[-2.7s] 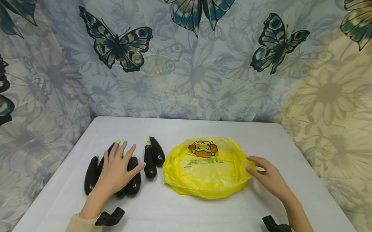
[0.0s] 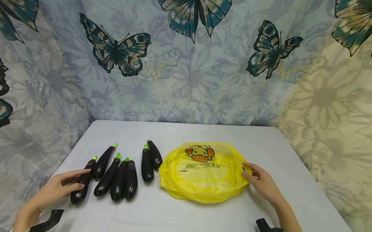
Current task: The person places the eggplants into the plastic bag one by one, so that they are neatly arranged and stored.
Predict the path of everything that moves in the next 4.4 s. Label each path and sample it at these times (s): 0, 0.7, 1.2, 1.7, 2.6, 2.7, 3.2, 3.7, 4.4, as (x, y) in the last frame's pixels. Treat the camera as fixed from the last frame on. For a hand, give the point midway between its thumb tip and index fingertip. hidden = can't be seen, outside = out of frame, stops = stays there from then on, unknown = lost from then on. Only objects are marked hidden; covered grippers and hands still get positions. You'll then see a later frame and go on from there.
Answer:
dark purple eggplant: (83, 182) (82, 176) (89, 172) (110, 168) (172, 172) (176, 172) (198, 173) (218, 169) (227, 169)
left hand: (91, 177) (88, 171) (93, 168) (115, 164) (180, 171) (185, 169) (209, 171) (227, 165) (235, 164)

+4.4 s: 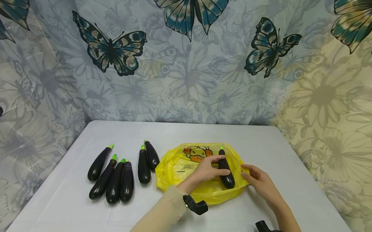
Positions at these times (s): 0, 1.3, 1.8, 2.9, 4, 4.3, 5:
left hand: (233, 165) (234, 168) (233, 168) (193, 162) (80, 156) (85, 158) (94, 160)

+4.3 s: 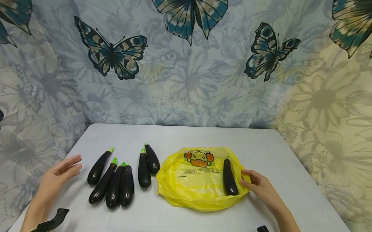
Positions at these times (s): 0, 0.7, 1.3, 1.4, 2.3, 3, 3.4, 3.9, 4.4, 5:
dark purple eggplant: (98, 168) (98, 168) (98, 168) (98, 168) (100, 168) (96, 168) (94, 165) (90, 161) (91, 161) (94, 161)
left hand: (85, 162) (94, 163) (97, 164) (98, 165) (100, 167) (97, 166) (93, 163) (89, 159) (89, 160) (93, 160)

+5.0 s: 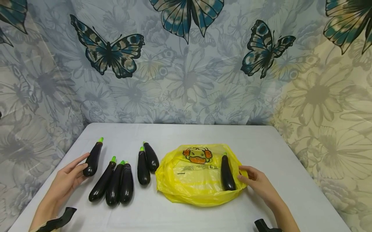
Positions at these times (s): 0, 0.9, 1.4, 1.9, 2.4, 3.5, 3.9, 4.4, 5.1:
dark purple eggplant: (93, 159) (105, 159) (122, 162) (145, 165) (168, 167) (208, 169) (216, 173) stops
left hand: (92, 158) (103, 158) (121, 160) (145, 164) (169, 166) (213, 167) (221, 171) (222, 173) (222, 175)

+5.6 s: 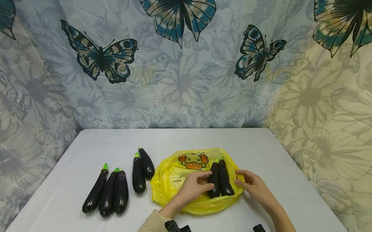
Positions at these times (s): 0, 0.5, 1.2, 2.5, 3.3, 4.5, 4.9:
left hand: (219, 180) (219, 180) (219, 181) (136, 169) (92, 174) (98, 178) (100, 178)

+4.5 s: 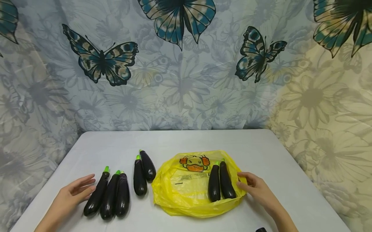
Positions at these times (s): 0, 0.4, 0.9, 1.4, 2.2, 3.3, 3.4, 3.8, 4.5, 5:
left hand: (99, 180) (101, 181) (102, 182) (103, 185) (100, 183) (98, 180) (98, 180) (99, 180) (101, 180) (108, 179)

